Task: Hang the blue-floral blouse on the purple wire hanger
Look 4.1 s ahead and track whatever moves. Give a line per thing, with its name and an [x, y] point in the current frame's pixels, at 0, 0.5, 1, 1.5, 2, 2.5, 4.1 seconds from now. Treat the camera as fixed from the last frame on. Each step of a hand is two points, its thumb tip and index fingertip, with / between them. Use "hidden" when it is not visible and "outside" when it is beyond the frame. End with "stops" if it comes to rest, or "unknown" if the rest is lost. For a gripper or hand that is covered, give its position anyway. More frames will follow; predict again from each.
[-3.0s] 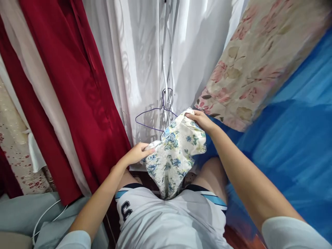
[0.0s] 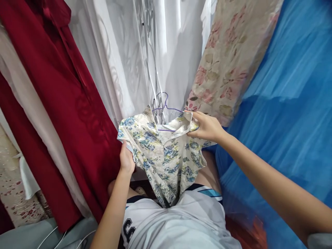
blue-floral blouse: [163, 156] [162, 160] [164, 154] [173, 150] [166, 142] [170, 147] [176, 151]
purple wire hanger: [166, 116] [164, 120] [163, 123] [166, 114] stops
left hand: [124, 140]/[132, 134] [141, 153]/[136, 146] [145, 161]/[143, 158] [174, 167]/[172, 167] [174, 165]/[172, 157] [175, 160]/[175, 160] [146, 152]/[147, 155]
right hand: [188, 132]/[185, 112] [187, 139]/[183, 118] [164, 158]/[167, 166] [171, 166]/[176, 174] [171, 124]/[173, 130] [174, 136]/[175, 143] [179, 151]/[183, 158]

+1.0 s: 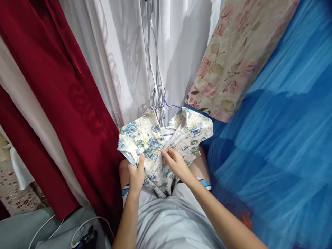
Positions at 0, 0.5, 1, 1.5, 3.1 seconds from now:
blue-floral blouse: [163, 147] [173, 144] [165, 135] [170, 140] [175, 144]
purple wire hanger: [165, 114] [170, 104] stops
left hand: [144, 154]/[141, 150] [172, 160]/[171, 160] [173, 157]/[170, 150] [173, 153]/[174, 153] [144, 145]/[145, 147]
right hand: [163, 151]/[166, 159] [170, 158]/[175, 166] [173, 117]/[173, 122] [174, 129]/[175, 136] [178, 144]/[181, 151]

